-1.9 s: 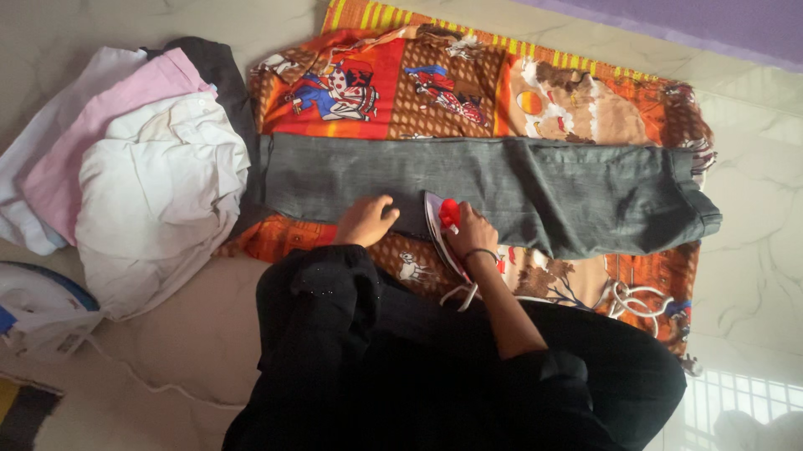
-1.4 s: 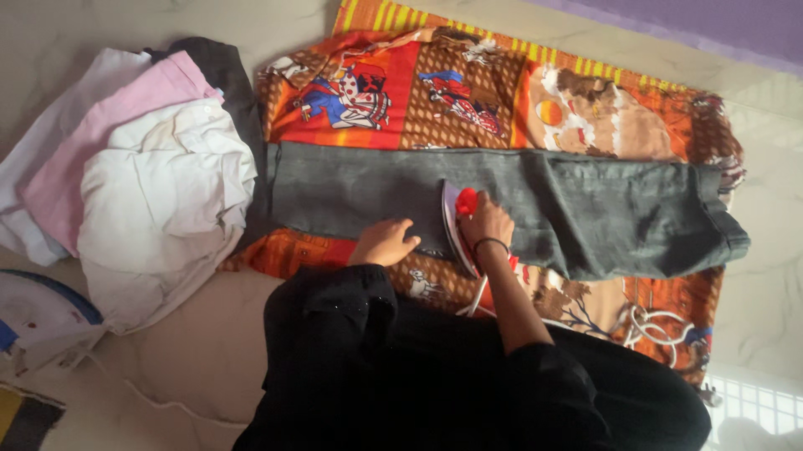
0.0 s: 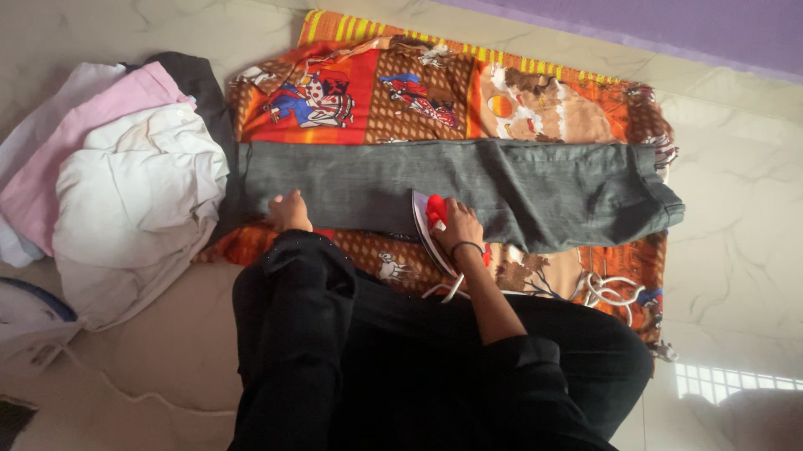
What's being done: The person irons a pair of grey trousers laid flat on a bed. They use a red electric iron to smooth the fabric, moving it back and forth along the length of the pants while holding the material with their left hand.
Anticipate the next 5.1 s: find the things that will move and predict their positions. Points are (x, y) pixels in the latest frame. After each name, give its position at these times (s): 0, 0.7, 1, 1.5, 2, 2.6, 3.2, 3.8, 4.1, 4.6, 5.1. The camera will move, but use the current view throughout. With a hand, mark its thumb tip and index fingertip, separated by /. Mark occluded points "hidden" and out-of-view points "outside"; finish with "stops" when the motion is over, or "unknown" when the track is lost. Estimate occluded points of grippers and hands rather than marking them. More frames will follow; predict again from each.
red electric iron: (444, 233) (445, 223) (450, 213) (449, 218) (418, 226) (388, 197) (376, 231) (347, 192) (354, 196) (381, 236) (381, 208)
left hand: (298, 192)/(281, 200) (281, 214)/(272, 205) (254, 208)/(255, 206) (246, 180)/(240, 187) (221, 156)/(201, 170) (230, 154)/(217, 160) (245, 151)/(234, 152) (281, 156)/(272, 153) (296, 152)/(290, 148) (354, 178)/(342, 172) (351, 164)/(340, 155)
right hand: (434, 231)/(445, 204) (432, 216)/(446, 196) (437, 208)/(451, 185) (438, 215)/(450, 187) (407, 219)/(413, 202) (380, 189)/(382, 167) (360, 232)/(362, 208) (333, 179)/(343, 165) (344, 186)/(355, 169) (367, 222)/(381, 208) (368, 203)/(378, 180)

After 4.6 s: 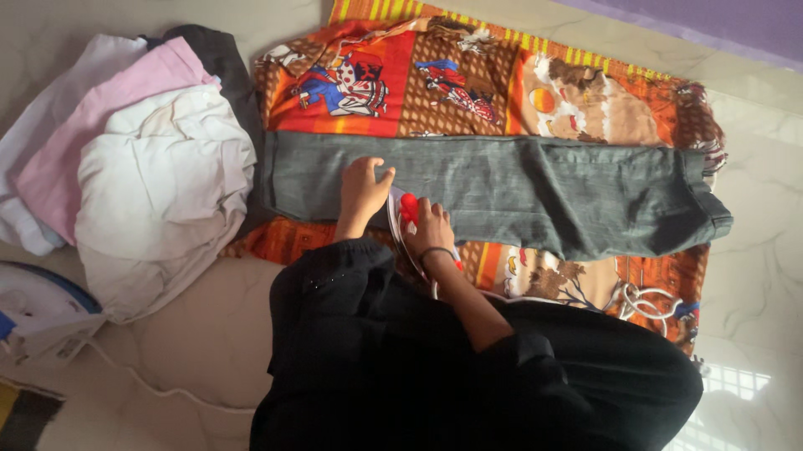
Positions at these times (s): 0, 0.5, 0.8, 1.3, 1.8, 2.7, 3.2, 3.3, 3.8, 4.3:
red electric iron: (418, 233) (419, 204) (416, 189) (422, 205) (429, 220) (429, 192) (462, 229) (461, 230) (455, 202) (454, 192)
left hand: (392, 170)/(380, 163) (393, 157)/(382, 146) (390, 149)/(379, 141) (386, 158)/(376, 150) (393, 162)/(382, 153) (402, 184)/(389, 166) (398, 198)/(384, 183) (397, 200)/(384, 186) (407, 195)/(396, 180) (406, 198)/(394, 185)
right hand: (404, 218)/(419, 204) (405, 198)/(417, 173) (401, 182)/(415, 157) (415, 195)/(426, 180) (422, 210)/(432, 192) (423, 180)/(434, 163) (448, 220)/(468, 202) (449, 224)/(467, 202) (444, 189)/(461, 175) (446, 185)/(463, 160)

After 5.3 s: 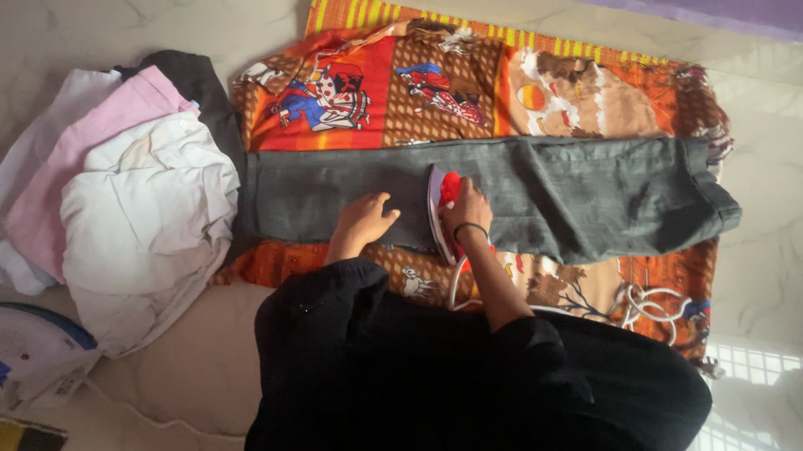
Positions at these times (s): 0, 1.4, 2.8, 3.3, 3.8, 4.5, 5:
red electric iron: (454, 215) (479, 242) (479, 240) (464, 239) (454, 195) (456, 224) (445, 243)
left hand: (397, 212)/(386, 195) (354, 188)/(347, 177) (342, 181)/(338, 176) (345, 182)/(343, 178) (354, 182)/(354, 179) stops
right hand: (444, 208)/(460, 187) (463, 230)/(482, 215) (463, 236)/(479, 208) (449, 228)/(465, 207) (439, 185)/(458, 165) (448, 217)/(458, 191) (431, 233)/(440, 212)

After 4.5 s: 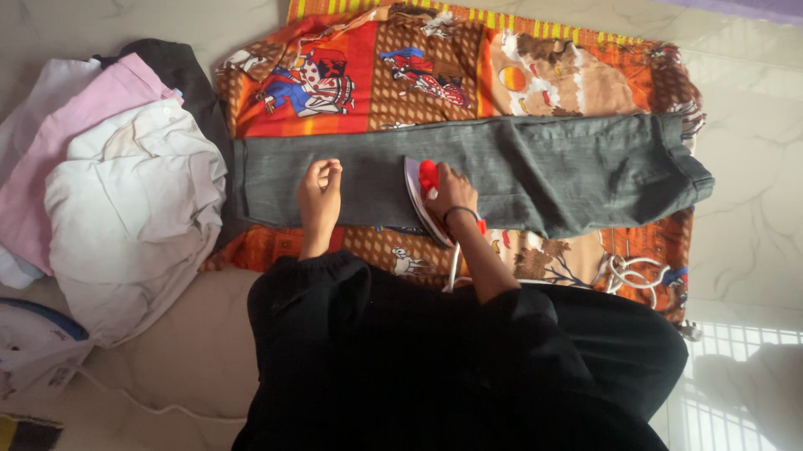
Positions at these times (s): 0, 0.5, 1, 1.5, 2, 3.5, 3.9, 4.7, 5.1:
red electric iron: (437, 203) (426, 221) (410, 177) (428, 180) (493, 196) (474, 188) (452, 222) (378, 212) (343, 208)
left hand: (337, 165)/(334, 163) (339, 163)/(338, 160) (340, 161)/(340, 158) (342, 166)/(339, 164) (347, 173)/(342, 173) (355, 176)/(352, 175) (331, 166)/(330, 163) (299, 161)/(303, 157) (306, 161)/(309, 157)
right hand: (429, 196)/(437, 170) (412, 212)/(420, 191) (396, 170)/(409, 146) (413, 172)/(435, 152) (479, 187)/(505, 173) (460, 181)/(479, 155) (440, 218)/(447, 189) (358, 216)/(356, 188) (323, 211)/(331, 193)

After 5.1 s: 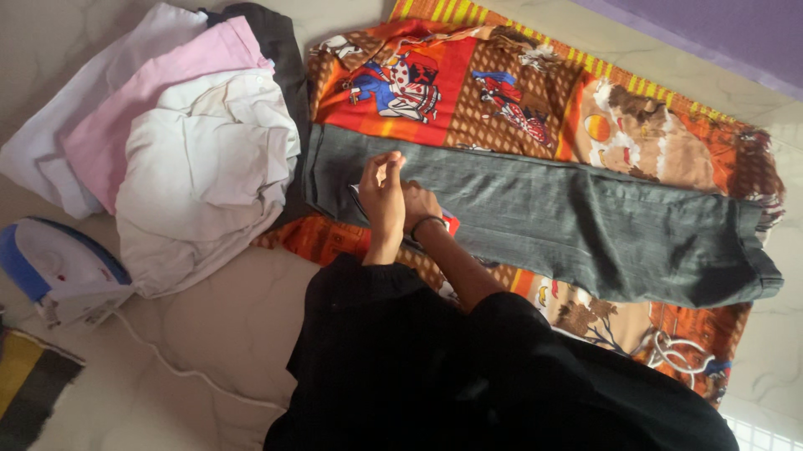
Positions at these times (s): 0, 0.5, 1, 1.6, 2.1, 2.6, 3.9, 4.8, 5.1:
red electric iron: (406, 210) (442, 228) (463, 228) (475, 193) (500, 228) (509, 255) (528, 249) (530, 227) (529, 229)
left hand: (394, 160)/(397, 156) (397, 163)/(399, 160) (403, 171)/(408, 168) (407, 171)/(411, 170) (412, 170)/(411, 170) (427, 184)/(425, 181) (437, 197)/(431, 194) (443, 218)/(431, 204) (440, 215)/(430, 201)
right hand: (388, 208)/(398, 192) (428, 217)/(441, 199) (452, 214)/(468, 200) (466, 176)/(488, 166) (491, 212)/(512, 204) (498, 242)/(519, 231) (513, 235)/(541, 225) (518, 212)/(543, 200) (517, 217)/(537, 194)

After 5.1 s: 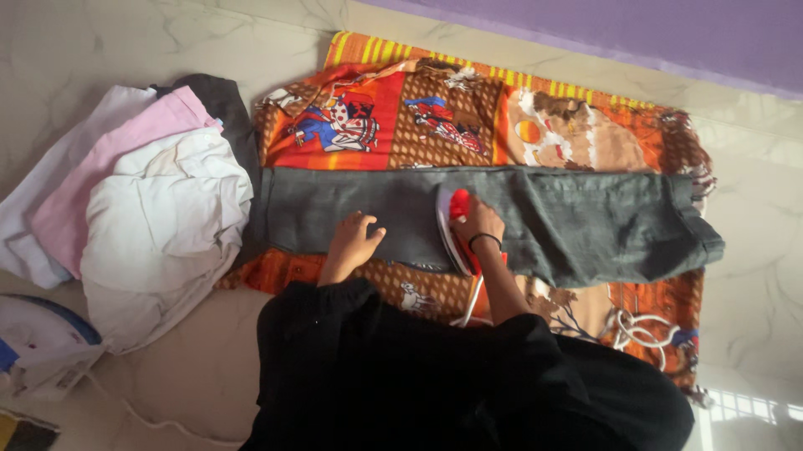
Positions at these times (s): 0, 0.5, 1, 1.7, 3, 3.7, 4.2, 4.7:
red electric iron: (468, 231) (454, 254) (422, 241) (446, 239) (468, 215) (474, 250) (479, 263) (475, 229)
left hand: (383, 230)/(373, 220) (387, 237)/(375, 225) (393, 241)/(383, 231) (390, 242)/(379, 231) (394, 249)/(382, 236) (390, 256)/(376, 257) (417, 262)/(425, 244) (430, 283)/(435, 251)
right hand: (454, 222)/(469, 198) (436, 253)/(443, 229) (405, 233)/(413, 216) (432, 223)/(448, 212) (454, 193)/(469, 188) (462, 240)/(479, 223) (474, 244)/(487, 239) (482, 209)/(485, 204)

